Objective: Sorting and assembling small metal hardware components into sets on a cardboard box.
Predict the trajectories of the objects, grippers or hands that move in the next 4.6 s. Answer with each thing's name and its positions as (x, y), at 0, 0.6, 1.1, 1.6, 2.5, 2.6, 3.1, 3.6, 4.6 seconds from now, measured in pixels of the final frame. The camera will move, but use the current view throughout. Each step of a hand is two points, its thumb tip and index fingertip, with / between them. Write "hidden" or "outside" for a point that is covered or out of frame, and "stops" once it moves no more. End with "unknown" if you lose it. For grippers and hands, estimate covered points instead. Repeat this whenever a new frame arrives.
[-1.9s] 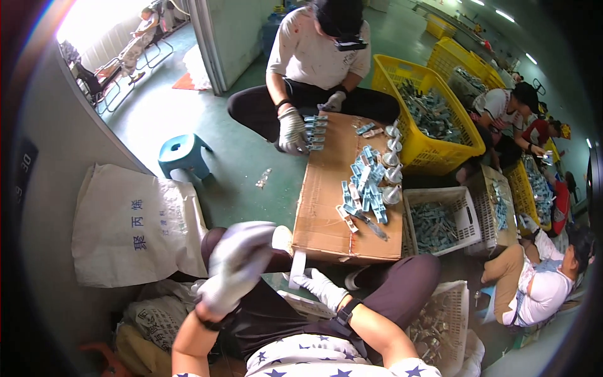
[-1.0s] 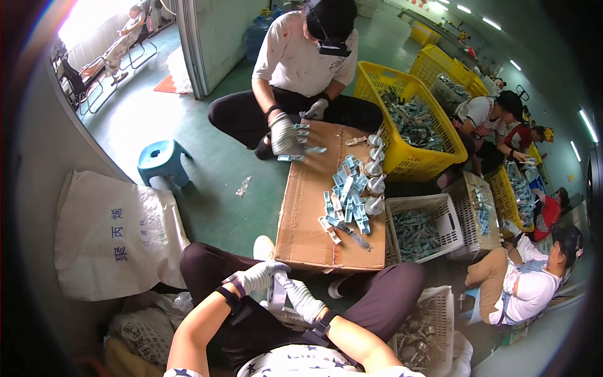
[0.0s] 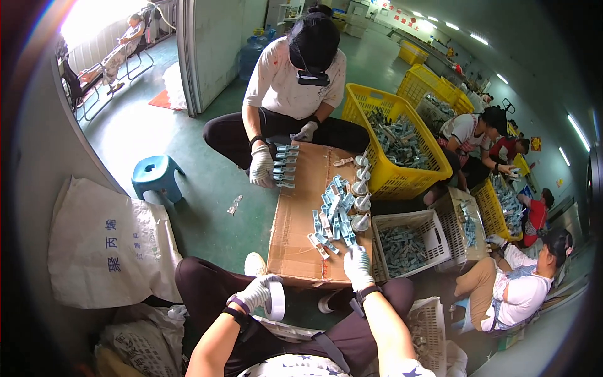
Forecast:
pale pink metal clip: (318, 247) (318, 247) (326, 234) (321, 224) stops
right hand: (349, 255)/(350, 250) (348, 247)/(353, 243) (326, 243)/(324, 240) (312, 257)/(313, 251) stops

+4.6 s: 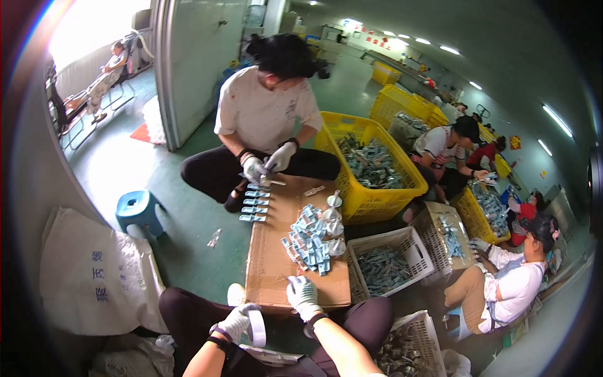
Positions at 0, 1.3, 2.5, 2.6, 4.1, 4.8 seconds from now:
right hand: (291, 285)/(291, 279) (292, 284)/(292, 278) (291, 285)/(292, 279) (291, 285)/(291, 279) (312, 293)/(314, 289) (311, 293)/(314, 293)

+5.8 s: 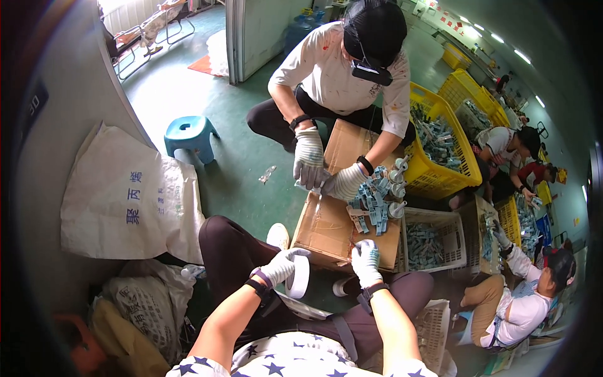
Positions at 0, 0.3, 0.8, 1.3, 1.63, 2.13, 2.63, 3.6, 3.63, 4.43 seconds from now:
roll of clear tape: (298, 276) (297, 277) (298, 283) (297, 285) (296, 284) (306, 259) (331, 221) (344, 233) (345, 233) (288, 280)
flat metal knife: (354, 245) (327, 244) hidden hidden hidden (378, 238) stops
left hand: (303, 270)/(309, 256) (302, 272)/(307, 256) (298, 277)/(307, 264) (296, 276)/(305, 266) (297, 277)/(306, 268) (311, 250)/(318, 235) (336, 200)/(337, 189) (337, 142)/(315, 131) (338, 142)/(316, 132) (301, 226)/(291, 215)
right hand: (356, 248)/(357, 246) (331, 250)/(332, 245) (319, 255)/(317, 241) (312, 249)/(308, 233) (307, 252)/(305, 236) (343, 245)/(348, 234) (330, 235)/(321, 226) (341, 248)/(331, 238) (341, 249)/(331, 238) (279, 293)/(275, 290)

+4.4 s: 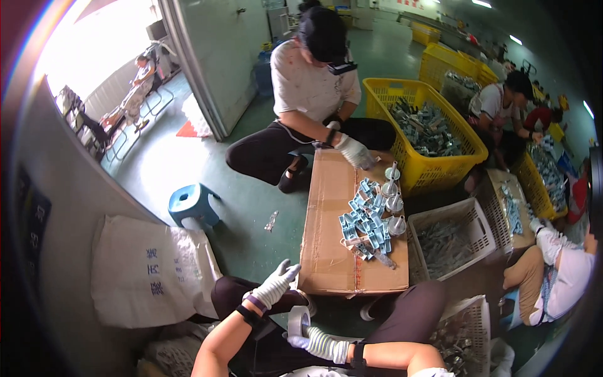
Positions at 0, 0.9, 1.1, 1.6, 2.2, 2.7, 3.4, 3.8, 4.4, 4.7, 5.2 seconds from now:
roll of clear tape: (299, 323) (308, 318) (307, 321) (307, 315) (305, 314) (304, 315) (305, 318) (303, 316) (306, 312) stops
flat metal knife: (384, 259) (384, 259) (384, 259) (384, 259) (384, 259) hidden hidden hidden (375, 271) (369, 273) (381, 279)
left hand: (300, 271)/(293, 261) (297, 297)/(307, 286) (298, 305)/(310, 289) (309, 294)/(314, 294) (307, 295)/(312, 296) (307, 293)/(311, 295) (308, 296)/(313, 297) (310, 295)/(311, 295) (308, 293)/(312, 293) (305, 291)/(307, 291) (305, 289)/(308, 290)
right hand: (292, 337)/(289, 334) (302, 316)/(293, 317) (303, 318)/(295, 320) (301, 311)/(295, 312) (303, 310)/(299, 311) (370, 259)/(374, 242) (361, 236)/(355, 215) (358, 241)/(348, 223) (384, 253)/(382, 241) (382, 253)/(379, 242) (380, 256)/(379, 255)

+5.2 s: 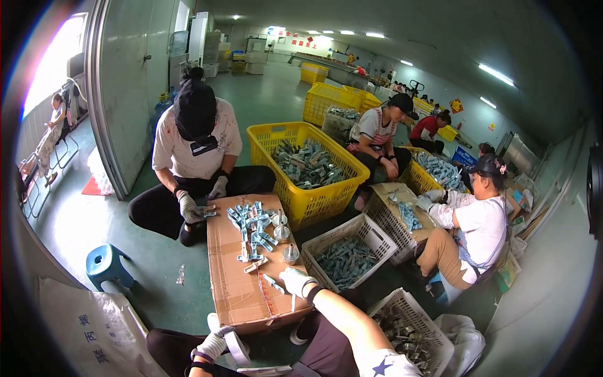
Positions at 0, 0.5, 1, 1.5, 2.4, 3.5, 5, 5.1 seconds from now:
flat metal knife: (293, 302) (283, 299) (276, 319) (284, 306) (285, 300) stops
light blue metal clip: (273, 283) (271, 281) (260, 286) (259, 264) stops
left hand: (229, 328)/(233, 329) (231, 329)/(234, 328) (231, 332)/(233, 329) (232, 327)/(234, 325) (235, 331)/(239, 331) (239, 335)/(239, 332) (240, 334)/(242, 335) (238, 331)/(241, 332)
right hand: (285, 282)/(284, 281) (275, 282)/(277, 282) (262, 305)/(265, 305) (281, 285)/(276, 280) (240, 363)/(233, 357) (236, 351)/(232, 351) stops

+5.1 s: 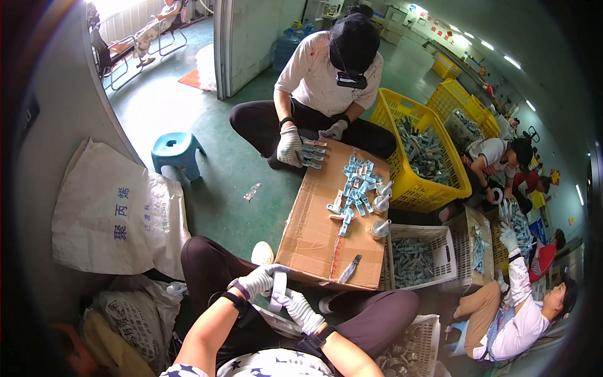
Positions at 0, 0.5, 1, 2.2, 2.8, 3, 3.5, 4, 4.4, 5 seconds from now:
left hand: (284, 274)/(285, 276) (280, 285)/(286, 275) (279, 285)/(286, 274) (281, 285)/(288, 274) (279, 285)/(287, 275) (279, 285)/(287, 274) (281, 285)/(286, 273) (281, 285)/(286, 274) (281, 286)/(287, 274) (284, 279)/(288, 274)

